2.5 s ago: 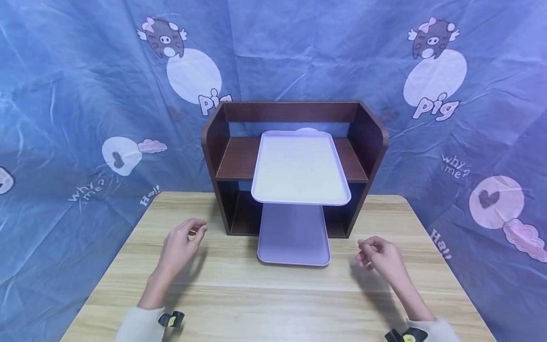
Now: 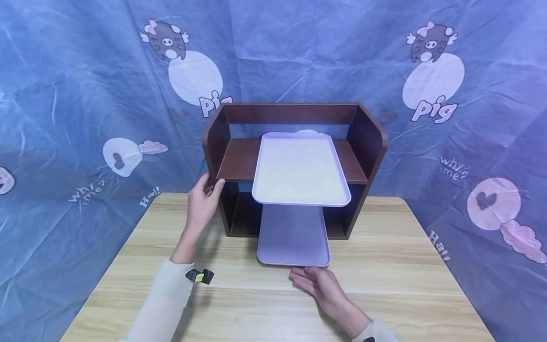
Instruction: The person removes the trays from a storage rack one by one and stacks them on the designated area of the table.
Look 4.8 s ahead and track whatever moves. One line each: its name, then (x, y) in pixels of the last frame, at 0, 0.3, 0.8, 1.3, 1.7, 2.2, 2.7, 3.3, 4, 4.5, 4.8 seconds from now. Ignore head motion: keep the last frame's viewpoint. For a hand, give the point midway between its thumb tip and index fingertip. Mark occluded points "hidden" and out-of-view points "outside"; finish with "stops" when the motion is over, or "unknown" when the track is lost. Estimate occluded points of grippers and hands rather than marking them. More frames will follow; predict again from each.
lavender plastic tray: (293, 227) (293, 227) (296, 225) (302, 226) (305, 226) (306, 225) (309, 224) (304, 227) (299, 231) (295, 236) (293, 239)
right hand: (309, 271) (308, 270) (313, 264) (322, 258) (324, 258) (330, 256) (333, 252) (336, 251) (338, 249) (345, 248) (345, 247)

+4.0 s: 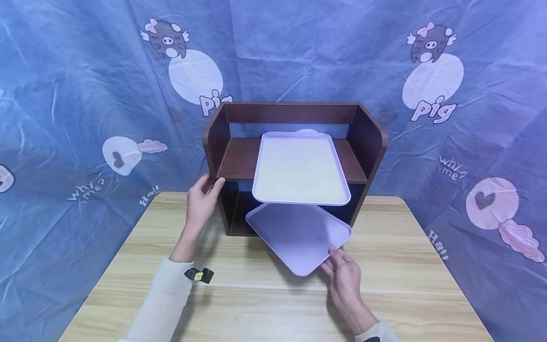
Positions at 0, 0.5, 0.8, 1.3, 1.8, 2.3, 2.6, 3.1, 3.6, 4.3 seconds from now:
lavender plastic tray: (298, 230) (295, 235) (292, 238) (293, 241) (293, 244) (295, 245) (297, 249) (298, 254) (295, 261) (293, 270)
right hand: (337, 248) (344, 247) (345, 246) (349, 245) (352, 242) (357, 242) (357, 244) (358, 246) (356, 251) (351, 260)

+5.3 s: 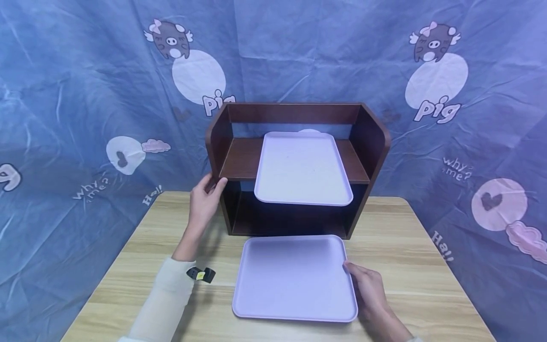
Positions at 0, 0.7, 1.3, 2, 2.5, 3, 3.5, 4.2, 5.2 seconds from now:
right hand: (348, 266) (351, 274) (349, 273) (350, 272) (351, 271) (353, 262) (347, 248) (330, 226) (318, 201)

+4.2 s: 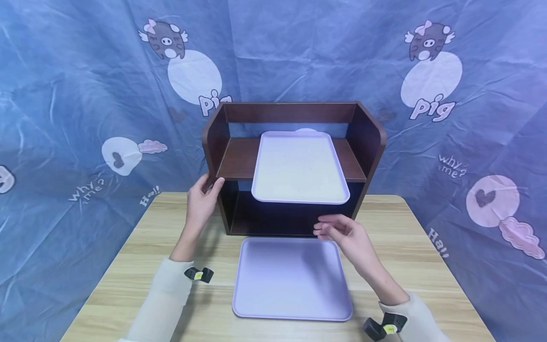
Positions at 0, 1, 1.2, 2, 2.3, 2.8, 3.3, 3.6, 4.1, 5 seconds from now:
pale lavender plastic tray: (298, 165) (299, 165) (298, 165) (306, 167) (311, 168) stops
right hand: (327, 225) (315, 200) (315, 197) (330, 195) (337, 197) (342, 200) (343, 198) (344, 200) (347, 197) (354, 197)

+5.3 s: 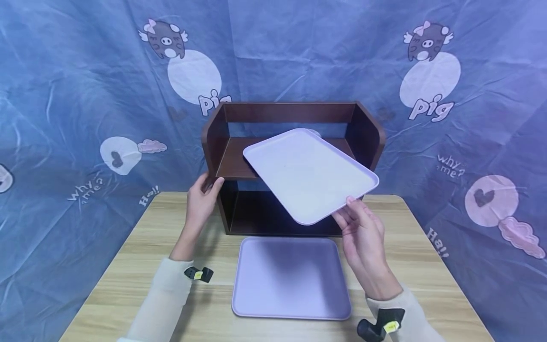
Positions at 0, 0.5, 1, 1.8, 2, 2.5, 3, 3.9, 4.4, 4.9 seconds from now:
pale lavender plastic tray: (309, 171) (308, 170) (303, 174) (303, 185) (303, 192) (305, 206) (306, 218) (304, 236) (302, 243) (301, 251)
right hand: (353, 196) (360, 192) (366, 194) (382, 194) (383, 196) (386, 203) (384, 214) (380, 228) (377, 235) (370, 243)

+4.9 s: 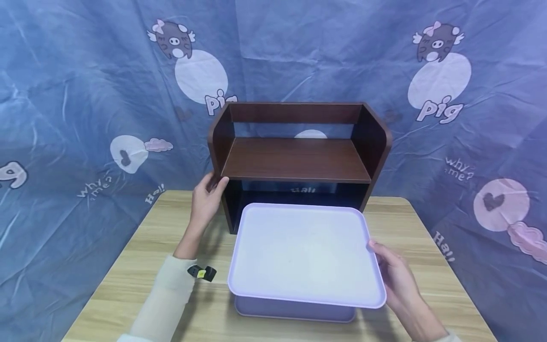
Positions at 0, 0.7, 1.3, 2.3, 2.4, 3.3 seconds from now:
pale lavender plastic tray: (305, 252) (301, 263) (299, 268) (297, 274) stops
right hand: (375, 245) (367, 256) (361, 261) (355, 266) (354, 267) (351, 273)

